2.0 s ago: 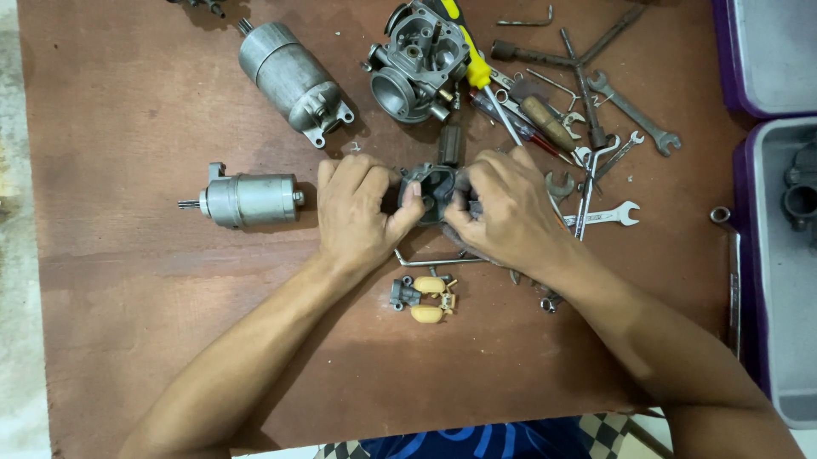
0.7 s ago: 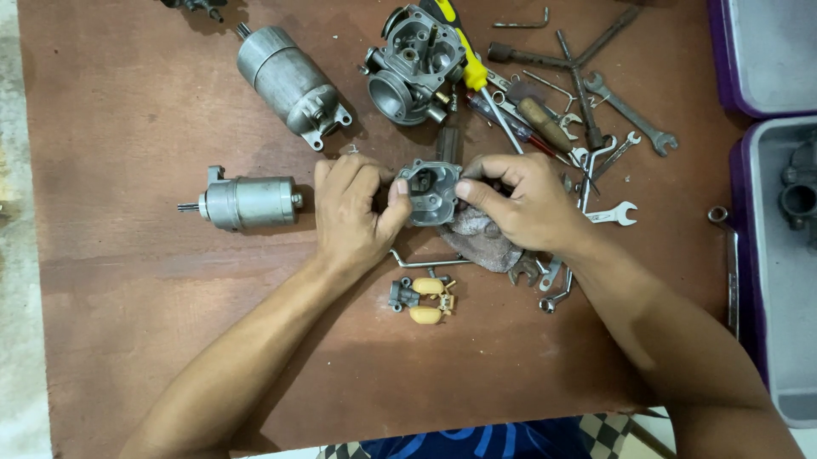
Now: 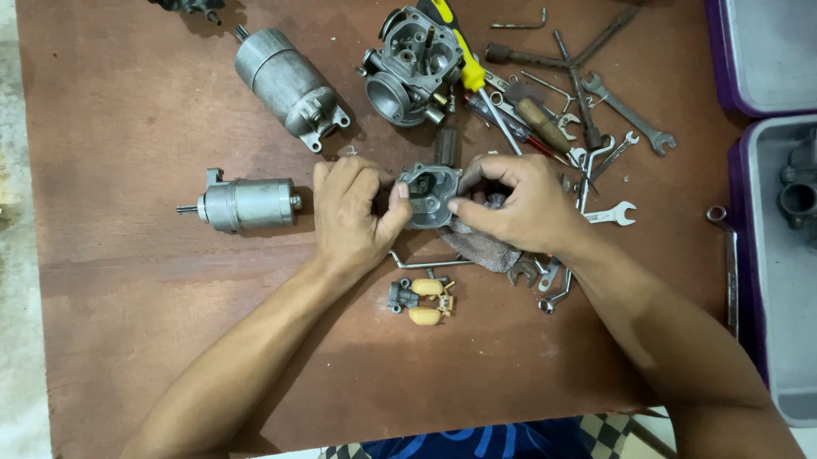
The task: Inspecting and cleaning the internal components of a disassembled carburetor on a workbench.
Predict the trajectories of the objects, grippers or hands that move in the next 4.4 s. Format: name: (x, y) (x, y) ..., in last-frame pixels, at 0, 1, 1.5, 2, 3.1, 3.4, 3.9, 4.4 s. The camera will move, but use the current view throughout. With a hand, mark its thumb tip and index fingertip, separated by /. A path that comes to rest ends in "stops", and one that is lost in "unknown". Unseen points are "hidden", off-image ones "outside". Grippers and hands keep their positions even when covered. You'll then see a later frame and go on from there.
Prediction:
gray metal carburetor float bowl: (429, 196) (403, 169) (403, 166) (403, 166) (403, 173) stops
dirty gray rag: (483, 241) (483, 241) (489, 208) (480, 216) stops
orange utility knife: hidden (534, 209) (534, 209) (534, 209) (528, 197) stops
left hand: (407, 183)/(393, 185) (372, 158)/(372, 178) (368, 155)/(370, 175) (367, 154)/(369, 175) (366, 157)/(373, 177) (374, 159)/(375, 174) stops
right hand: (457, 208)/(460, 199) (525, 165)/(532, 156) (517, 186)/(517, 169) (528, 181)/(544, 168) (516, 206)/(542, 198) (520, 194)/(532, 189) (508, 199)/(535, 176) (510, 196)/(521, 183)

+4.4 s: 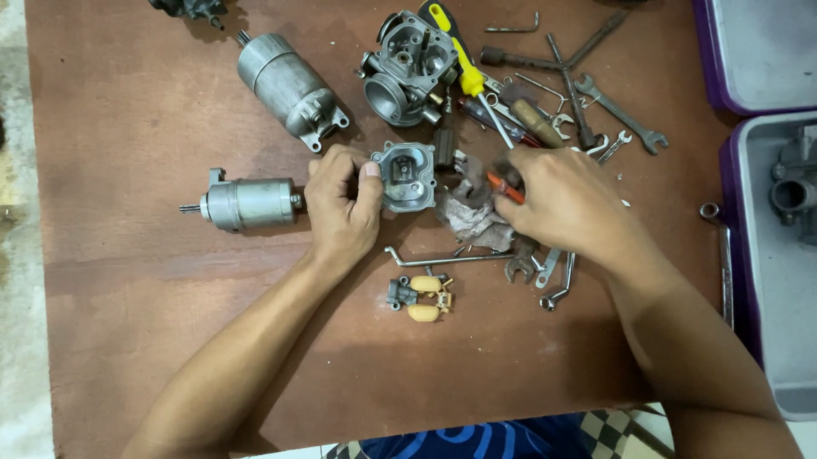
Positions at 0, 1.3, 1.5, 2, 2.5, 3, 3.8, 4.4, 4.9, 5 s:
gray metal carburetor float bowl: (405, 177) (406, 178) (408, 180) (409, 182) (416, 184) (419, 187) (420, 190) (425, 179) stops
orange utility knife: (520, 195) (510, 180) (515, 179) (508, 188) (501, 188) (483, 212) (483, 214) (487, 209) (492, 206) (493, 205)
left hand: (372, 162)/(376, 177) (378, 163)/(376, 178) (377, 162)/(380, 179) (375, 164)/(380, 186) (389, 168)/(383, 183) (389, 169)/(386, 188) (376, 173)/(394, 182) (380, 170)/(387, 192) (426, 218)/(401, 131) (443, 248)/(418, 134)
right hand: (506, 197)/(516, 185) (494, 195)/(479, 162) (498, 188)/(481, 159) (489, 196)/(472, 170) (487, 202)/(465, 171) (423, 227)/(433, 149) (429, 226)/(444, 158) (430, 212)/(447, 145) (442, 216)/(454, 148) (444, 221)/(455, 150)

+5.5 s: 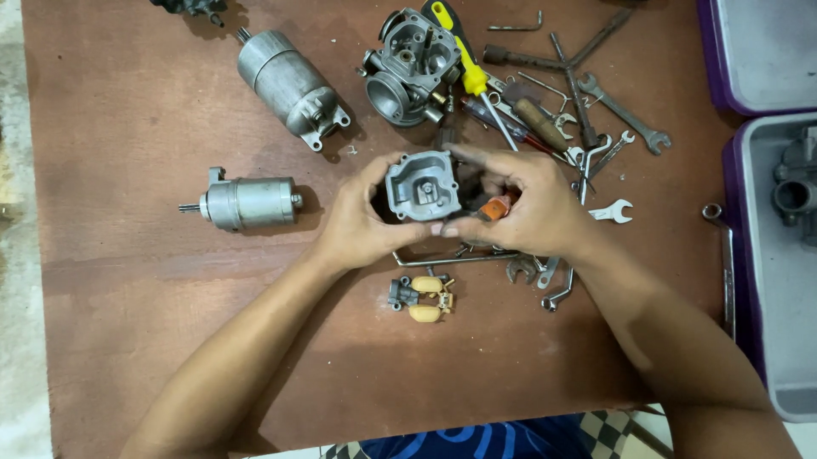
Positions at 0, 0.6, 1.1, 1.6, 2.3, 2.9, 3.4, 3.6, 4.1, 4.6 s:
gray metal carburetor float bowl: (423, 186) (416, 178) (413, 181) (414, 180) (414, 181) (418, 186) (434, 192) stops
orange utility knife: (506, 204) (514, 185) (507, 173) (515, 161) (505, 173) (500, 180) (506, 189) stops
left hand: (447, 234)/(422, 160) (437, 220)/(409, 155) (428, 208)/(404, 148) (426, 208)/(403, 147) (425, 210)/(405, 146) (430, 213)/(409, 151) (429, 232)/(416, 170) (432, 228)/(414, 170) (430, 238)/(413, 178) (429, 235)/(410, 180)
right hand: (448, 232)/(450, 152) (487, 201)/(466, 153) (499, 183)/(474, 159) (500, 170)/(486, 138) (482, 176)/(470, 157) (477, 181)/(468, 163) (487, 187)/(478, 175) (494, 192)/(480, 175) (492, 198)/(476, 186) (489, 194)/(478, 182)

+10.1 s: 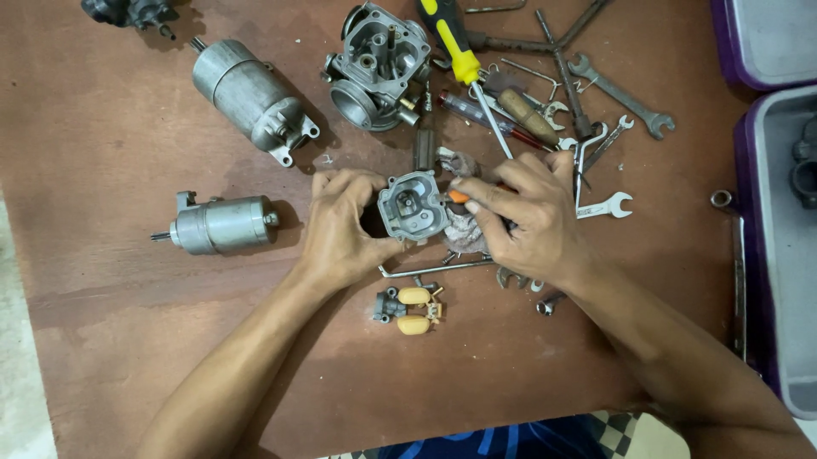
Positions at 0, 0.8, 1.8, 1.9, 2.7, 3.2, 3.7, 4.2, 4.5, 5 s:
orange utility knife: (489, 203) (490, 205) (489, 204) (489, 204) (491, 204) (507, 174) (512, 188) stops
left hand: (405, 244)/(383, 194) (408, 239)/(382, 193) (404, 247)/(381, 196) (406, 244)/(382, 197) (404, 242)/(381, 196) (407, 236)/(377, 194) (407, 226)/(376, 190) (411, 218)/(397, 188) stops
right hand: (471, 196)/(455, 187) (470, 200)/(457, 189) (470, 199)/(455, 187) (469, 200)/(456, 189) (471, 200)/(456, 188) (483, 181)/(479, 163) (464, 206)/(460, 203) (455, 213)/(458, 212) (466, 206)/(463, 206) (469, 212)/(473, 209)

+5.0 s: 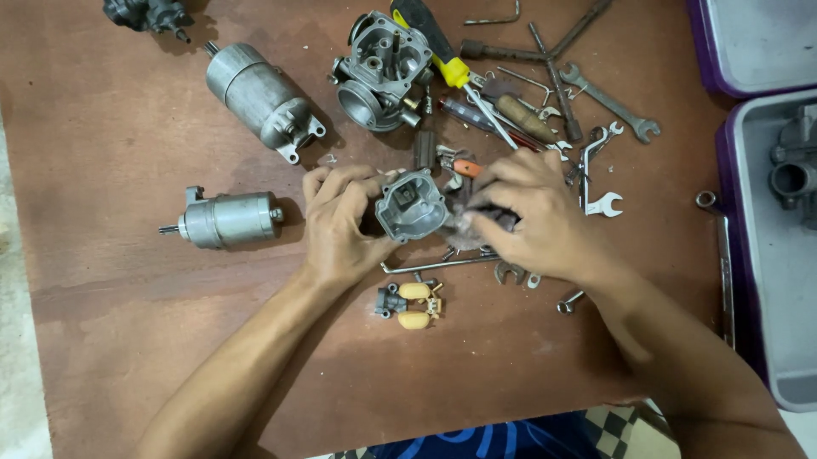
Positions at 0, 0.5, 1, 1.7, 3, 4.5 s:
left hand: (416, 216)/(383, 191) (411, 231)/(386, 194) stops
right hand: (470, 213)/(474, 210) (465, 207)/(467, 202) (467, 212)/(473, 207) (465, 199)/(435, 171) (447, 197)/(449, 188) (456, 201)/(461, 196)

